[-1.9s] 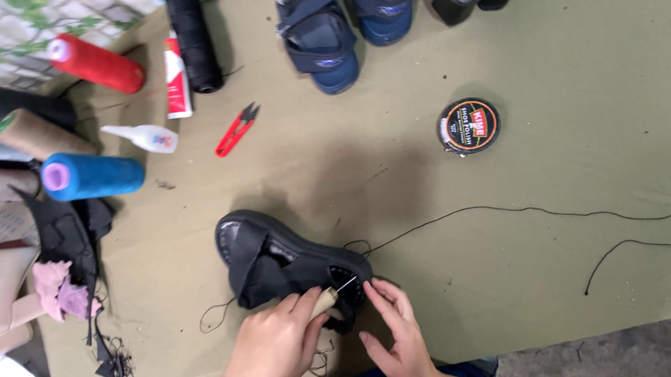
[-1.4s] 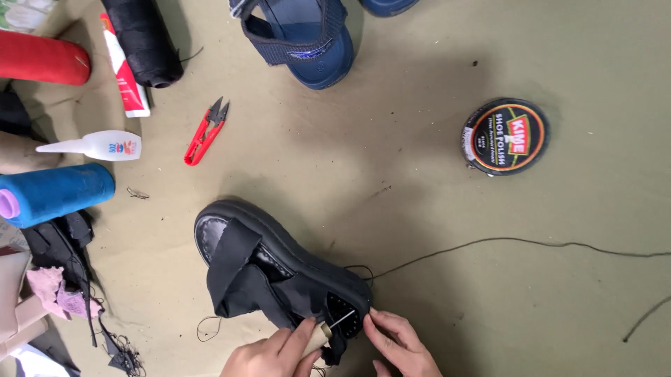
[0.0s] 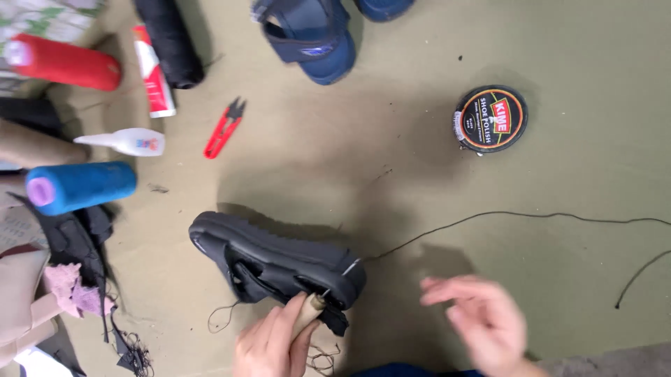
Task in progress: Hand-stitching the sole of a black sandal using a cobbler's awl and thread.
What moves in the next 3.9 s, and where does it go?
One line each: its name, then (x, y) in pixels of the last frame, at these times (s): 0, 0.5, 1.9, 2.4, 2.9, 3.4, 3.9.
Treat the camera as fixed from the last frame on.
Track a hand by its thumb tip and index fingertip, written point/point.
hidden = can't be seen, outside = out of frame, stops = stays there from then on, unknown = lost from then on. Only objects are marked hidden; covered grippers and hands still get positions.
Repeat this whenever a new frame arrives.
black sandal: (279, 266) (261, 296) (258, 290) (255, 292) (255, 291) (252, 293) (250, 293)
wooden-handled awl: (316, 304) (320, 331) (318, 322) (315, 324) (316, 324) (313, 328) (310, 330)
long black thread: (508, 213) (508, 213) (491, 222) (503, 279) (518, 256) (518, 239) (490, 241)
left hand: (315, 321)/(302, 295) (321, 340)/(309, 324) (321, 333)/(308, 314) (317, 335)/(307, 317) (316, 336)/(308, 318) (312, 341)/(303, 320) (311, 341)/(300, 322)
right hand: (454, 312)/(448, 294) (320, 296)/(289, 273) (337, 308)/(348, 308) (361, 291)/(346, 285) (394, 227)/(377, 244) (382, 232)/(380, 234) (350, 316)/(350, 311)

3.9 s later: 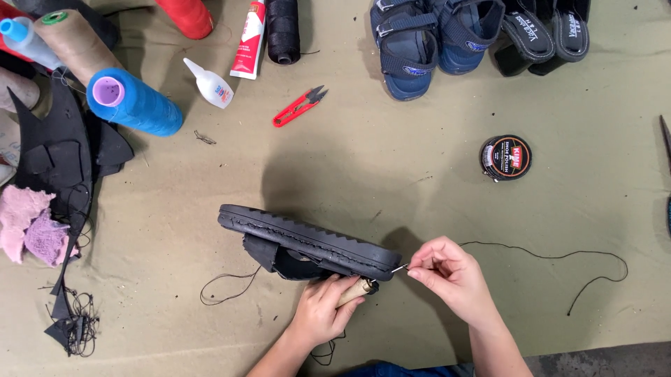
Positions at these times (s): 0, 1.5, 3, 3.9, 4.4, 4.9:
black sandal: (308, 245) (313, 218) (302, 213) (302, 218) (301, 218) (296, 212)
wooden-handled awl: (363, 287) (375, 237) (349, 227) (341, 235) (339, 242) (335, 254)
left hand: (361, 297)/(354, 278) (375, 256)/(367, 237) (327, 256)/(342, 226) (339, 263)/(330, 233) (338, 269)/(331, 240) (338, 278)/(329, 256)
right hand: (411, 272)/(417, 264) (393, 224)/(409, 201) (378, 211)/(384, 195) (367, 209)/(373, 193) stops

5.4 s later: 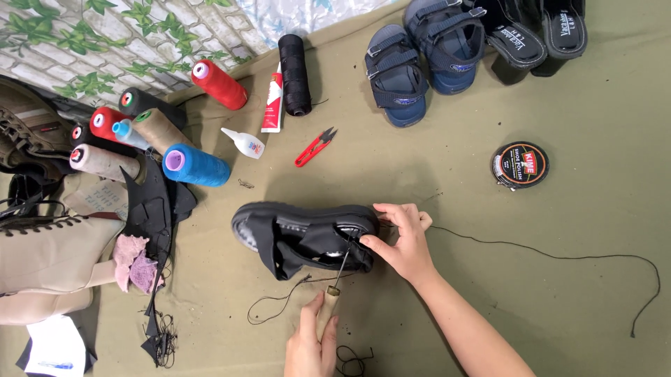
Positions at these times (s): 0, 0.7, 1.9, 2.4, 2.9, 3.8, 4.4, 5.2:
black sandal: (305, 238) (307, 238) (305, 238) (303, 238) (304, 237) (296, 254) (291, 251) (290, 250)
wooden-handled awl: (331, 294) (326, 281) (317, 281) (326, 276) (320, 253) (310, 214) (319, 209) (315, 209)
long black thread: (514, 244) (508, 243) (502, 241) (504, 241) (506, 242) (502, 256) (409, 245) (457, 220)
left hand: (334, 321)/(322, 295) (324, 300)/(322, 281) (315, 300)/(312, 279) (321, 292)/(323, 273) (198, 334)/(186, 332) (302, 228)/(300, 220) (310, 222)/(304, 230) (306, 219)/(297, 233)
right hand: (362, 240)/(373, 211) (361, 245)/(367, 215) (361, 246)/(367, 215) (361, 246)/(367, 215) (360, 245)/(366, 213) (356, 273)/(359, 224) (437, 212)/(435, 229) (514, 185)/(515, 212)

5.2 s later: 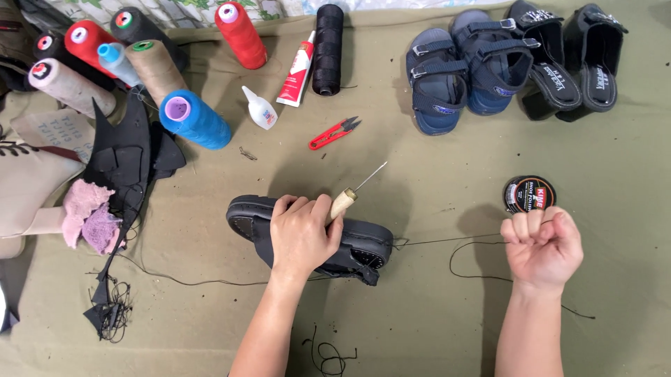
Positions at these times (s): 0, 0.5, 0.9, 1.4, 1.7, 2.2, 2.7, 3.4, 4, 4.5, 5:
black sandal: (310, 238) (311, 239) (312, 240) (313, 241) (313, 245) (318, 261) (320, 259) (320, 262) (318, 256) (319, 239) (317, 239)
wooden-handled awl: (346, 199) (346, 201) (347, 205) (347, 208) (344, 212) (337, 250) (340, 246) (342, 237) (323, 321) (339, 350) (339, 348)
long black thread: (477, 238) (499, 239) (513, 250) (515, 246) (516, 244) (519, 238) (508, 248) (504, 254) stops
left hand: (334, 208)/(321, 221) (332, 212)/(322, 224) (331, 215)/(322, 227) (339, 219)/(327, 225) (335, 223)/(323, 229) (327, 251)/(326, 249) (330, 247)/(327, 248) (331, 242)/(326, 249) (326, 339)/(327, 321) (342, 363)/(334, 349) (343, 361)/(334, 347)
right hand: (551, 216)/(545, 242) (640, 220)/(626, 245) outside unknown

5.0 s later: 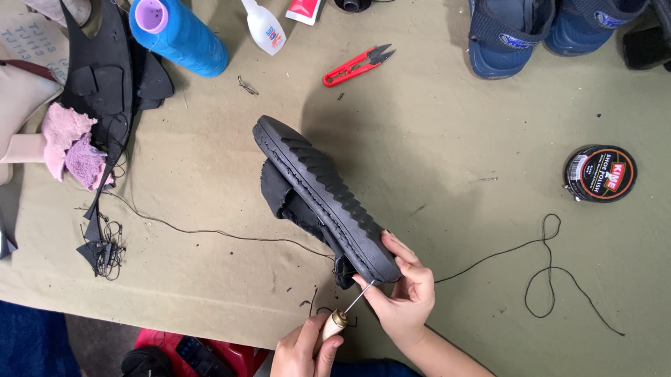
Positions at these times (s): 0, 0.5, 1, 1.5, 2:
wooden-handled awl: (337, 320) (338, 319) (342, 320) (342, 321) (331, 302)
left hand: (338, 337)/(331, 317) (339, 335)/(333, 315) (342, 334)/(339, 316) (342, 336)/(344, 325) (330, 320)/(304, 317)

